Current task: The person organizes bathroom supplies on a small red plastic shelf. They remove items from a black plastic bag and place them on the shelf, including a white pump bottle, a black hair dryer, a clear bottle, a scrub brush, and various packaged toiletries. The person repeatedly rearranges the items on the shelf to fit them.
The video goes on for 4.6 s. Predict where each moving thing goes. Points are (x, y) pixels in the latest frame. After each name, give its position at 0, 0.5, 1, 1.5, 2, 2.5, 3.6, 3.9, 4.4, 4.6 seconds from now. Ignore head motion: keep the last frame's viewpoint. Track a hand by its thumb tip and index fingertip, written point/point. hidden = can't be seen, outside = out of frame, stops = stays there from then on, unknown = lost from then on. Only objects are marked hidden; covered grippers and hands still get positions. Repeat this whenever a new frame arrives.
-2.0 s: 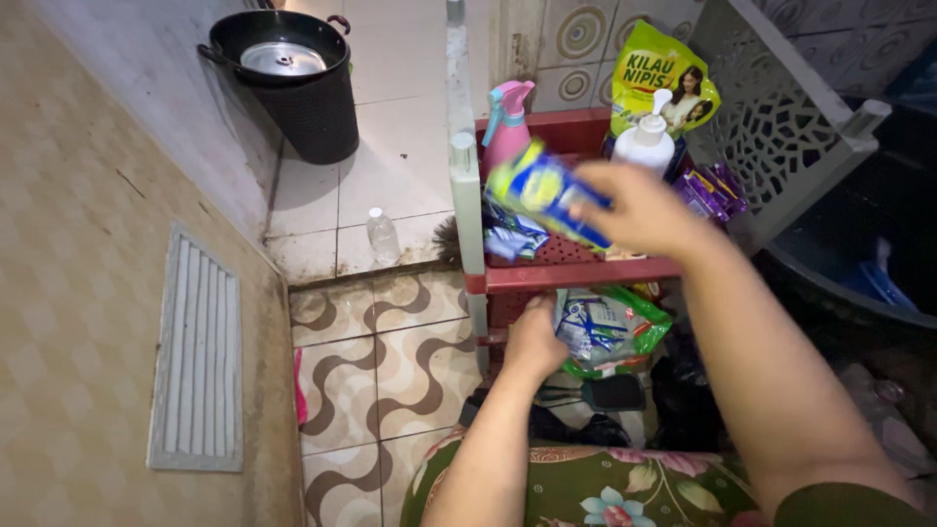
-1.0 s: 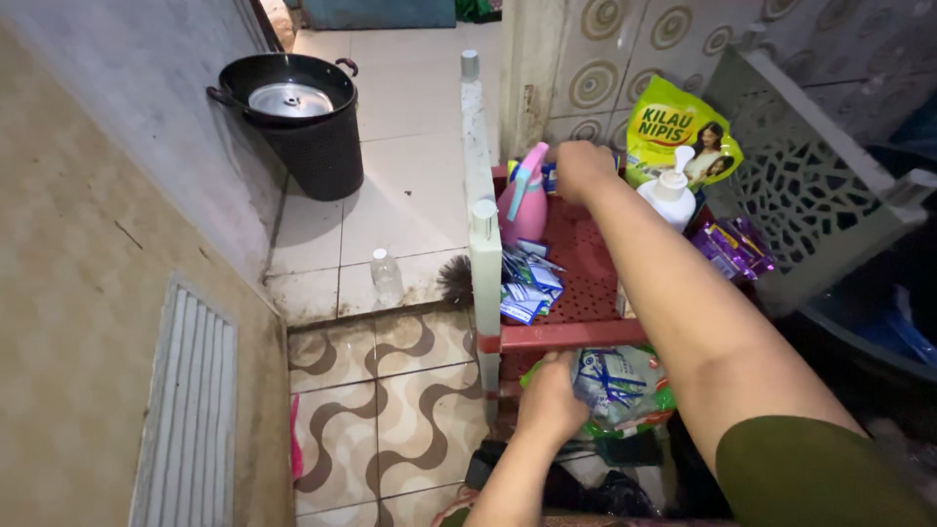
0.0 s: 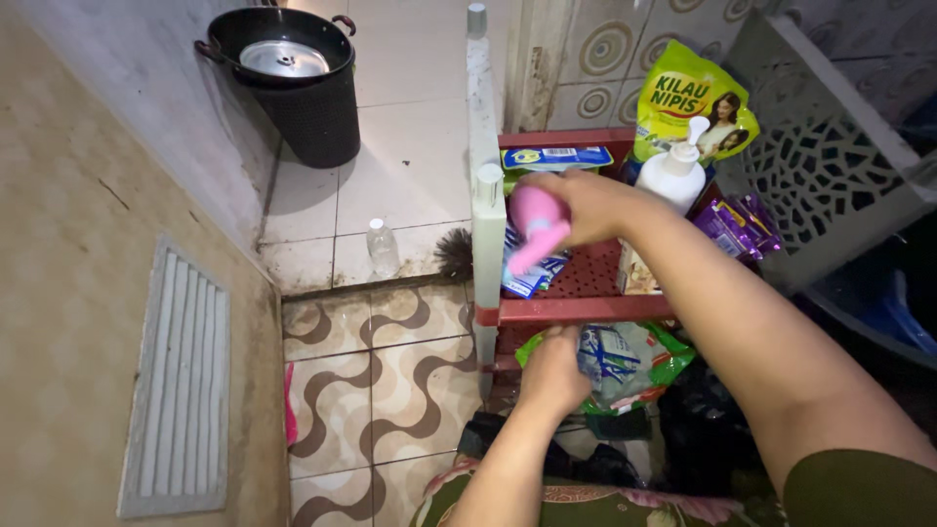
pink spray bottle: (537, 217) (522, 176) (528, 183) stops
green and white sachets: hidden hidden hidden hidden hidden hidden hidden hidden (620, 307) (568, 268)
right hand: (550, 249)/(524, 181) (513, 206)/(531, 154) (536, 236)/(557, 210) (548, 277)/(549, 224) (611, 314)/(604, 308) (611, 403)/(604, 334) (607, 352)/(600, 338) (609, 353)/(601, 341) (615, 317)/(617, 277) (576, 268)/(571, 234)

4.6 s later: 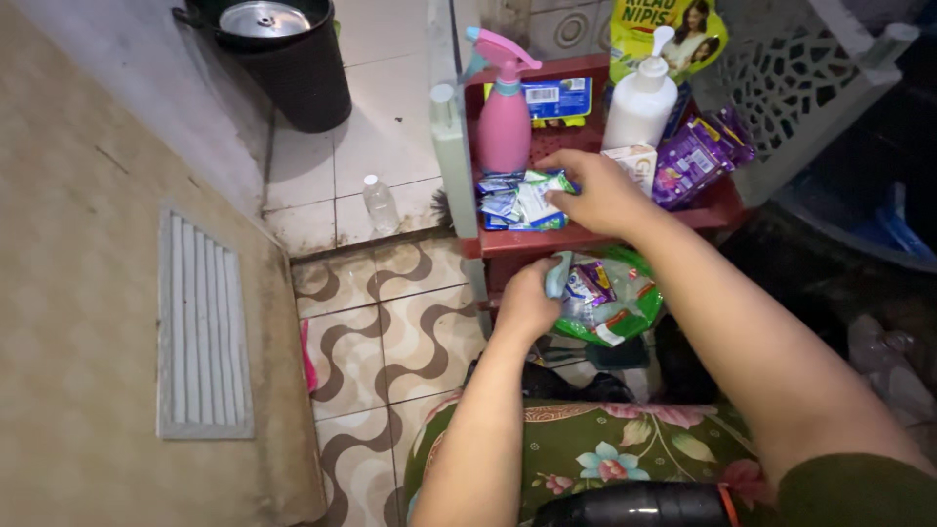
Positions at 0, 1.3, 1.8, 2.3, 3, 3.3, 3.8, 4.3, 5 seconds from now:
green plastic pouch: (605, 296) (610, 300) (614, 302) (614, 303) (611, 310) (612, 319) (608, 307) (598, 315) (615, 290)
green and white sachets: (545, 199) (590, 195) stops
strip of blue and white sachets: hidden hidden hidden hidden (620, 295) (649, 261) (533, 198) stops
left hand: (553, 299)/(558, 257) (550, 309)/(570, 259) (557, 305)/(573, 253) (559, 304)/(571, 253) (559, 305)/(563, 253) (559, 304)/(562, 254) (561, 300)/(564, 253) (554, 304)/(574, 261) (572, 301)/(592, 254)
right hand: (553, 199)/(547, 166) (564, 315)/(561, 273) (575, 307)/(562, 269) (576, 313)/(562, 288) (640, 294)/(629, 273) (668, 260)/(657, 236) (562, 189)/(564, 160) (582, 340)/(558, 312) (575, 299)/(561, 278)

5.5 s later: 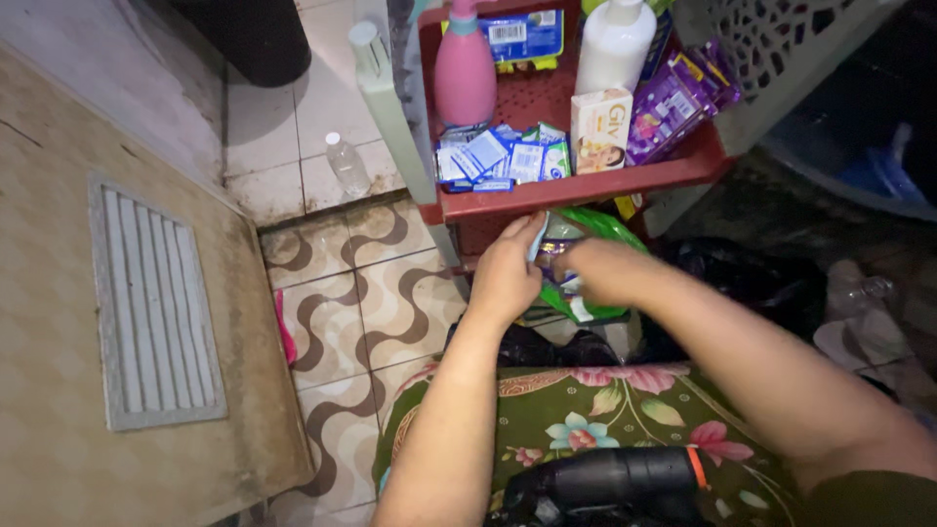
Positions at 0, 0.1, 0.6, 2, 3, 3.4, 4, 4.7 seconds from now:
small white and blue sachet: (568, 278) (594, 260) (534, 143) stops
purple sachet: (552, 256) (552, 256) (552, 256) (563, 277) (577, 179) (484, 154) (711, 52) (677, 91)
left hand: (526, 265)/(541, 211) (525, 266)/(539, 212) (521, 279)/(544, 222) (542, 280)/(567, 220) (545, 276)/(555, 212) (534, 276)/(546, 215) (539, 277)/(552, 216) (544, 273)/(554, 216)
right hand: (585, 291)/(558, 275) (601, 272)/(576, 253) (567, 165)/(563, 144) (578, 280)/(565, 262) (579, 191)/(596, 172) (492, 141)/(494, 115) (706, 64)/(728, 64) (654, 135)/(698, 111)

